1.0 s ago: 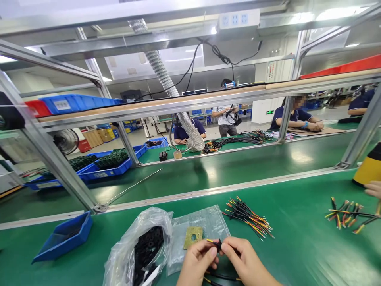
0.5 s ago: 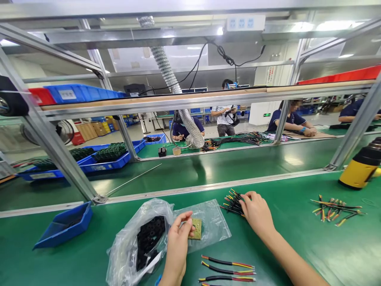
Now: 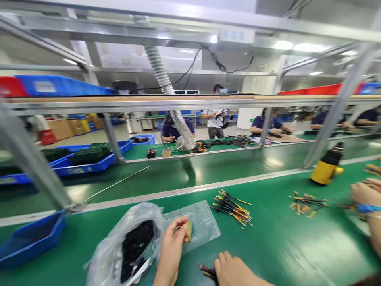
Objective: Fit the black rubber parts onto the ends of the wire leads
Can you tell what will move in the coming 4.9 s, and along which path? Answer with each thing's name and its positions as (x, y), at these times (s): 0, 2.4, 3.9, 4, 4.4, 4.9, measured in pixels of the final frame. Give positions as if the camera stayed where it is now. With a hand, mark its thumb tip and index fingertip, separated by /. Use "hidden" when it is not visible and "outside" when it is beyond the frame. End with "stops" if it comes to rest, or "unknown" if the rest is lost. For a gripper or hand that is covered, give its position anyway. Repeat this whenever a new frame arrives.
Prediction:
small bunch of black wire leads: (212, 273) hidden (197, 230) (198, 232) (218, 229) (228, 224)
left hand: (192, 219)/(192, 217) (186, 217)/(187, 214) (154, 227)/(160, 227) (148, 231)/(154, 231) (160, 232)/(165, 225) (144, 235)/(152, 225)
right hand: (220, 266)/(221, 269) (219, 231)/(221, 230) (192, 231)/(198, 230) (193, 228)/(200, 234) (214, 222)/(219, 243) (213, 228)/(217, 239)

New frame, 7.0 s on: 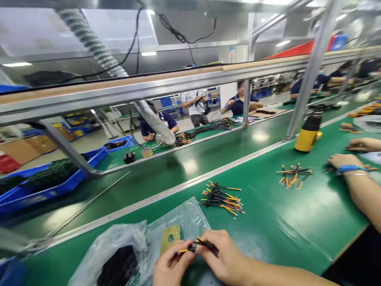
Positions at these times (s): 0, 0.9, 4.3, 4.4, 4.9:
small bunch of black wire leads: (210, 247) (205, 233) (202, 235) (196, 234) (208, 238)
left hand: (194, 253)/(190, 246) (195, 244)/(195, 240) (186, 241)/(179, 229) (186, 241)/(180, 230) (182, 241)/(182, 235)
right hand: (197, 249)/(203, 258) (195, 234)/(199, 251) (197, 242)/(197, 245) (199, 238)/(198, 243) (198, 244)/(204, 250)

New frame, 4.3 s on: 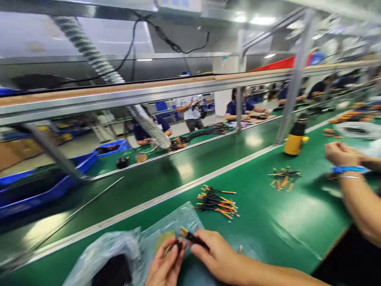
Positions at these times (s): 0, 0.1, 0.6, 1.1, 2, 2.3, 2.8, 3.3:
small bunch of black wire leads: (196, 241) (190, 239) (202, 243) (203, 243) (194, 256) (194, 256) (198, 255) (197, 252)
black rubber part: (178, 244) (178, 243) (177, 247) (178, 248) (176, 247) (175, 248) (190, 261) (192, 258)
left hand: (180, 248)/(173, 236) (180, 247)/(174, 237) (176, 248)/(176, 242) (177, 250)/(178, 243) (177, 248)/(175, 243) (179, 251)/(176, 245) (196, 267)/(189, 265) (195, 262)/(192, 257)
right hand: (191, 248)/(192, 251) (193, 243)/(192, 249) (193, 250)/(198, 256) (192, 253)/(202, 257) (202, 251)/(195, 252) (202, 250)/(194, 250) (189, 260)/(195, 278) (188, 257)/(196, 277)

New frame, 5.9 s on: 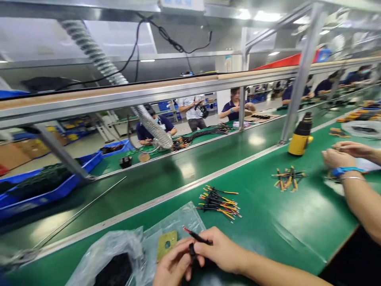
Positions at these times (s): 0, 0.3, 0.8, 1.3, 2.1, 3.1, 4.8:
small bunch of black wire leads: (199, 238) (194, 234) (185, 233) (196, 225) (190, 258) (190, 237) (190, 233)
black rubber part: (192, 250) (199, 259) (199, 259) (199, 259) hidden hidden hidden
black rubber part: hidden hidden (156, 238) (156, 239) (175, 250) (183, 243) hidden
right hand: (191, 249)/(201, 267) (194, 237)/(195, 241) (184, 235)/(187, 240) (184, 230)/(189, 237) (188, 255)/(185, 253) (182, 241)/(195, 255) (189, 233)/(182, 237)

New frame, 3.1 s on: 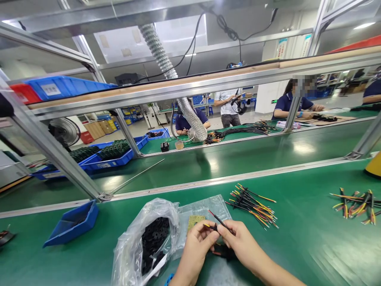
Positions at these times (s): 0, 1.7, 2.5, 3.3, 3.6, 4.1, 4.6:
small bunch of black wire leads: (223, 225) (223, 221) (219, 228) (217, 234) (216, 238) (215, 232) (215, 229)
black rubber part: hidden hidden (204, 226) (211, 233) (216, 237) (214, 231) (215, 229)
right hand: (216, 225)/(225, 242) (222, 220)/(215, 222) (224, 231)/(218, 229) (224, 236)/(219, 239) (223, 240)/(221, 252) (214, 232)/(219, 253) (217, 228)/(216, 247)

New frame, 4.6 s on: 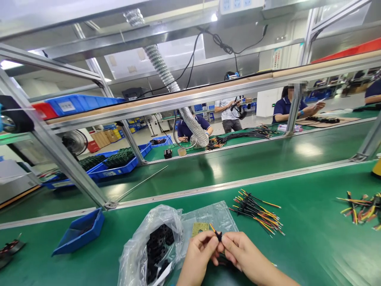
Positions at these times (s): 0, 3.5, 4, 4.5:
large bunch of black wire leads: (363, 208) (322, 194) (319, 198) (277, 212)
right hand: (221, 235)/(221, 255) (287, 194)/(284, 188) (288, 190)/(287, 184) (277, 223)/(286, 224)

